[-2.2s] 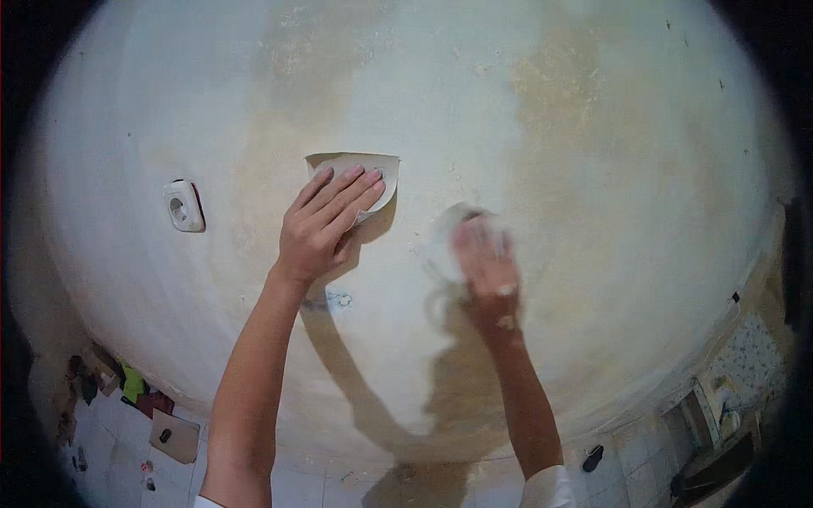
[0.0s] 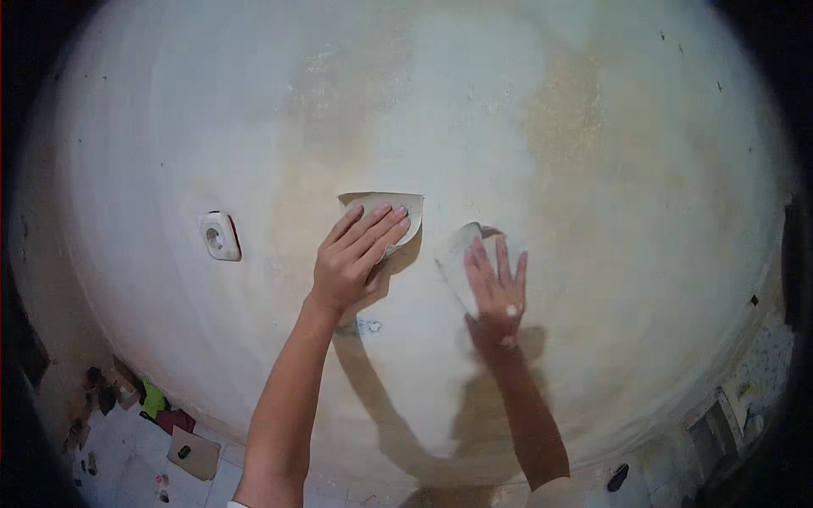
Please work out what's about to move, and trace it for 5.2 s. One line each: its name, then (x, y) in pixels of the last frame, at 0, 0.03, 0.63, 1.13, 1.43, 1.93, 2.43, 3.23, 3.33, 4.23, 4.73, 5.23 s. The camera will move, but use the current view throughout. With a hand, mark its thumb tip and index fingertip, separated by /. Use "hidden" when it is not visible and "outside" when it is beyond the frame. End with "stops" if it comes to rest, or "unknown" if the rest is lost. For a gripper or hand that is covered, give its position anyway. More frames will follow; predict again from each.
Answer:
beige sandpaper sheet: (476, 265) (468, 268) (468, 277) (500, 258) (457, 296) (498, 297) (578, 324) (562, 317) (623, 296) (616, 308) (628, 290) (663, 260)
right hand: (469, 288)/(463, 259) (462, 294)/(455, 266) (469, 298)/(452, 269) (485, 283)/(481, 251) (463, 309)/(453, 284) (486, 317)/(493, 289) (552, 338)/(557, 316) (556, 328)/(561, 306) (603, 309)/(612, 285) (609, 320)/(616, 300) (619, 299)/(623, 279) (647, 275)/(657, 264)

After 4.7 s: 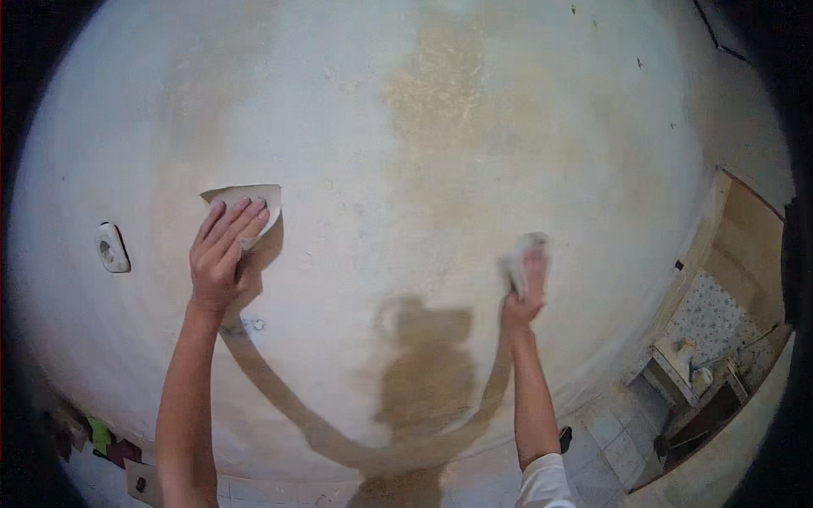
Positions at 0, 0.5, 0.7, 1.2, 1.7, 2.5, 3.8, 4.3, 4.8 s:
beige sandpaper sheet: (527, 264) (565, 232) (562, 214) (457, 179) (378, 189) (383, 221) (369, 259) (410, 222) (390, 231)
right hand: (519, 274)/(521, 253) (548, 248)/(559, 236) (547, 217)/(569, 209) (438, 209)/(448, 159) (391, 228)/(375, 172) (392, 258)/(371, 204) (386, 287)/(360, 243) (402, 263)/(395, 213) (380, 271)/(371, 223)

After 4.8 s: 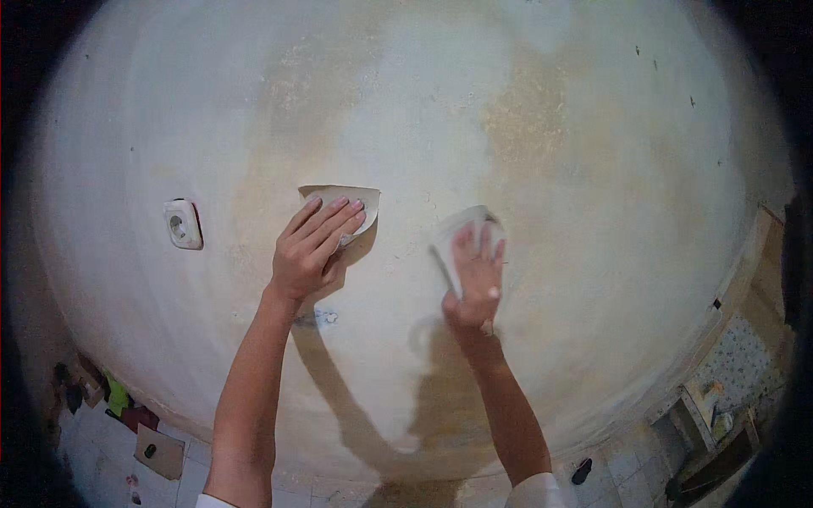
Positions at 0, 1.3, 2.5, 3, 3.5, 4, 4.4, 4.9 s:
beige sandpaper sheet: (467, 245) (463, 248) (429, 282) (409, 289) (477, 161) (459, 62) (463, 115) (436, 210)
left hand: (339, 236)/(362, 213) (336, 239)/(358, 213) (334, 241)/(359, 214) (338, 240)/(358, 216) (343, 245)/(365, 221) (345, 246)/(365, 221) stops
right hand: (453, 281)/(452, 236) (440, 284)/(444, 240) (438, 314)/(428, 272) (420, 313)/(407, 276) (477, 207)/(473, 149) (464, 108)/(446, 52) (472, 156)/(472, 102) (456, 245)/(433, 195)

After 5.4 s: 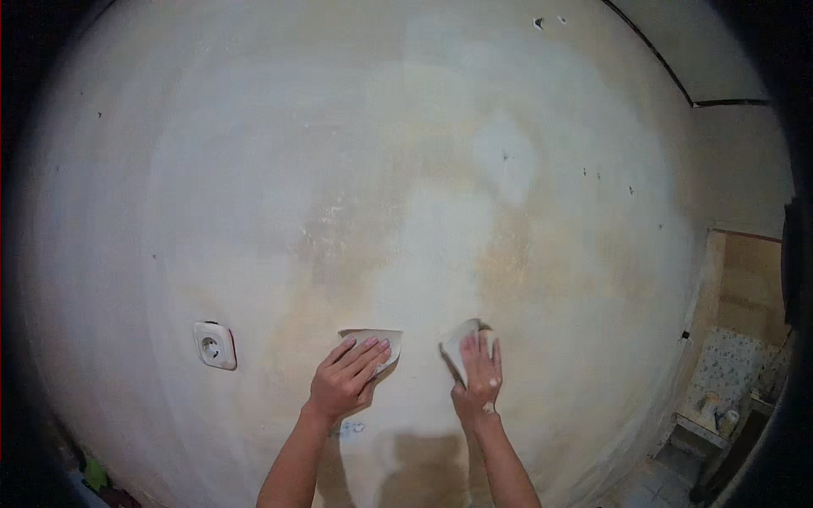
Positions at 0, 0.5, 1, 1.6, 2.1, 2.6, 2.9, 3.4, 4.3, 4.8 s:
beige sandpaper sheet: (469, 348) (498, 321) (456, 343) (481, 341) (472, 342) (446, 364) (475, 348) (445, 359) (447, 365) (433, 379)
right hand: (463, 378)/(462, 342) (471, 352)/(481, 316) (452, 373)/(461, 332) (459, 374)/(462, 336) (459, 374)/(462, 334) (449, 388)/(443, 354) (464, 381)/(462, 342) (441, 393)/(437, 353) (444, 392)/(439, 359) (442, 403)/(430, 368)

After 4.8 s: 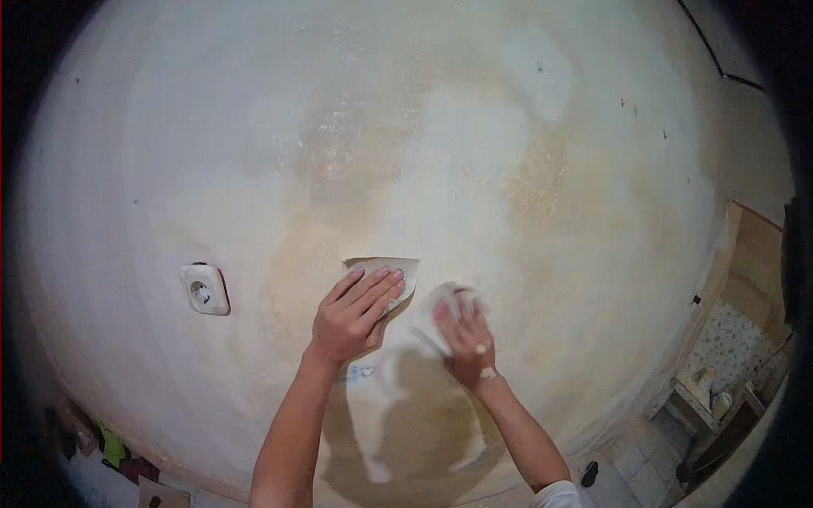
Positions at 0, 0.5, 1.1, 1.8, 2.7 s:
beige sandpaper sheet: (385, 282) (384, 282) (386, 282) (384, 280) (392, 316)
beige sandpaper sheet: (448, 315) (443, 324) (508, 284) (530, 274) (528, 251)
left hand: (381, 305)/(402, 283) (381, 305)/(400, 284) (381, 304)/(401, 284) (378, 305)/(398, 284) (386, 346)/(409, 311)
right hand: (458, 342)/(446, 302) (454, 344)/(436, 310) (477, 316)/(485, 284) (523, 295)/(524, 260) (507, 271)/(519, 239)

